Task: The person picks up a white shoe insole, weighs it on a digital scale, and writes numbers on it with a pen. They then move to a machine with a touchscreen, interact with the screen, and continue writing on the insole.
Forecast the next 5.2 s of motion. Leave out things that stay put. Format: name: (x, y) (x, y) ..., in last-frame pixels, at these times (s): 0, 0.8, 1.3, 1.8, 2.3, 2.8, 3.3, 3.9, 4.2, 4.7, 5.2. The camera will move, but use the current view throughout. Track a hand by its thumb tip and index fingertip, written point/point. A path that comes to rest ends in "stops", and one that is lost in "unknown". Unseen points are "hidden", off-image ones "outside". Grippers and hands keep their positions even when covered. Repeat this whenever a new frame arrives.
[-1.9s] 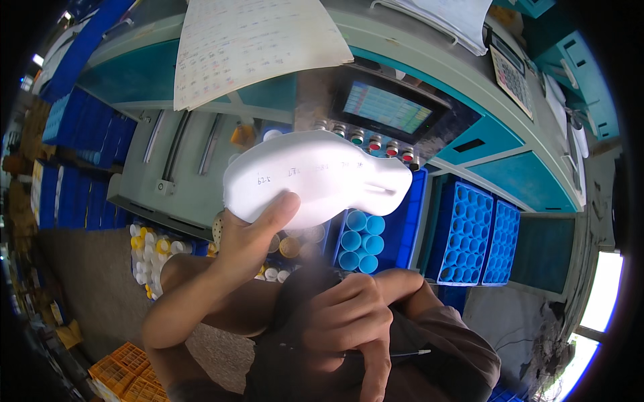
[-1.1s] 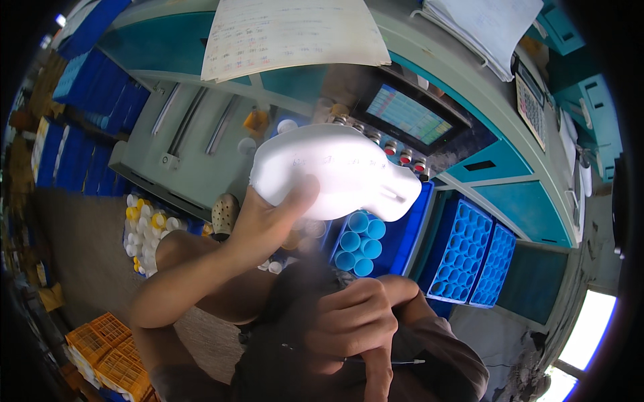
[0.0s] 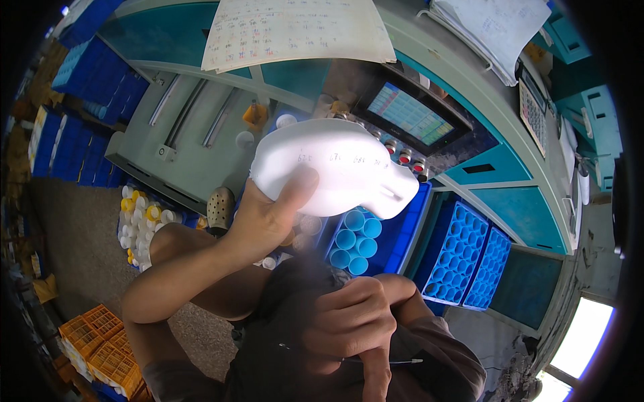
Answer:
white shoe insole: (333, 167) (331, 168) (332, 169) (338, 174) (343, 176) (340, 179) (339, 179) (338, 175) (341, 166) stops
black pen: (370, 361) (370, 362) (372, 357) (413, 237) (419, 234) (419, 238) (420, 236) (428, 243) (432, 350) (431, 346) (429, 345)
right hand: (312, 359)/outside (309, 356)/outside (311, 356)/outside (366, 211)/(391, 192) (365, 188)/(387, 193) (359, 190)/(383, 197) (364, 186)/(386, 194) (391, 218)/(405, 211) (352, 380)/outside (359, 387)/outside (356, 385)/outside

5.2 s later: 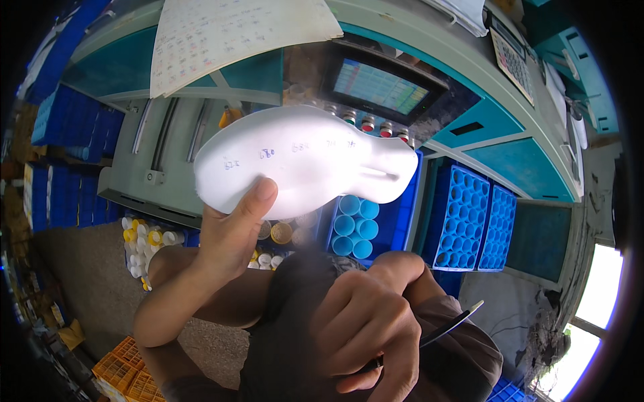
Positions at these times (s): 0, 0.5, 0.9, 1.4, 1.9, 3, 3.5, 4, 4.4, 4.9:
white shoe insole: (305, 160) (301, 160) (298, 159) (287, 168) (278, 162) (287, 156) (293, 159) stops
black pen: (423, 341) (393, 248) (384, 232) (390, 233) (351, 261) (406, 234) (401, 219) (396, 226) (396, 228) (399, 223)
left hand: (270, 182)/(275, 140) (267, 184)/(273, 152) (268, 182)/(273, 149) (299, 199)/(290, 155) (287, 189)/(283, 159) (272, 188)/(257, 137) unknown
right hand: (347, 389)/outside (330, 230)/(339, 211) (328, 214)/(335, 195) (351, 218)/(358, 200) (331, 271)/(305, 223) (398, 228)/(363, 167) (327, 177)/(353, 173) (323, 178)/(354, 178) stops

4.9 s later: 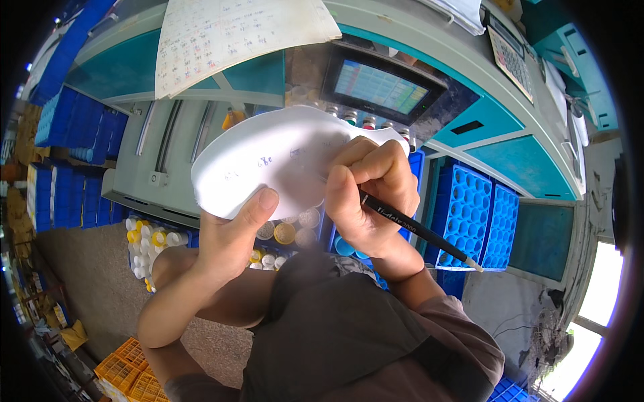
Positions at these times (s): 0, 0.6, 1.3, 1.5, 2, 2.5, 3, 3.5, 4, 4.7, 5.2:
black pen: (397, 217) (389, 207) (380, 205) (381, 203) (399, 200) (400, 199) (400, 202) (402, 203) (417, 199) (415, 205) (420, 206)
left hand: (266, 198)/(261, 152) (289, 211)/(268, 154) (287, 208)/(273, 157) (283, 203)/(272, 155) (261, 194)/(259, 152) (275, 195)/(272, 142) (267, 196)/(265, 153) unknown
right hand: (324, 173)/(352, 176) (320, 171)/(351, 167) (320, 170)/(346, 170) (325, 167)/(352, 166) (350, 160)/(368, 165) (349, 156)/(367, 162) (340, 162)/(363, 163) (347, 159)/(370, 165) (372, 152)/(388, 163) (361, 155)/(380, 167) (367, 156)/(386, 165)

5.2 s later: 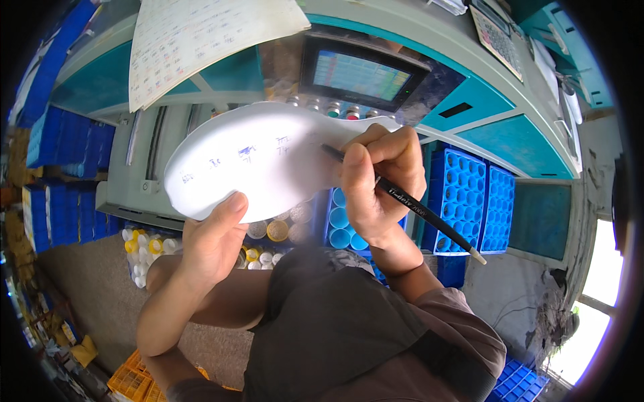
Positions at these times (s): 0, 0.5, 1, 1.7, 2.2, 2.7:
white shoe insole: (272, 159) (276, 158) (273, 156) (282, 148) (276, 134) (273, 140)
black pen: (404, 198) (403, 197) (403, 197) (403, 205) (431, 158) (442, 171)
left hand: (234, 198)/(236, 151) (244, 196)/(251, 132) (238, 195)/(241, 139) (229, 176)/(238, 138) (220, 133)/(239, 118) (231, 136)/(246, 124)
right hand: (342, 149)/(365, 157) (337, 149)/(364, 153) (339, 146)/(362, 154) (362, 171)/(385, 166) (426, 171)/(406, 162) (442, 162)/(429, 149)

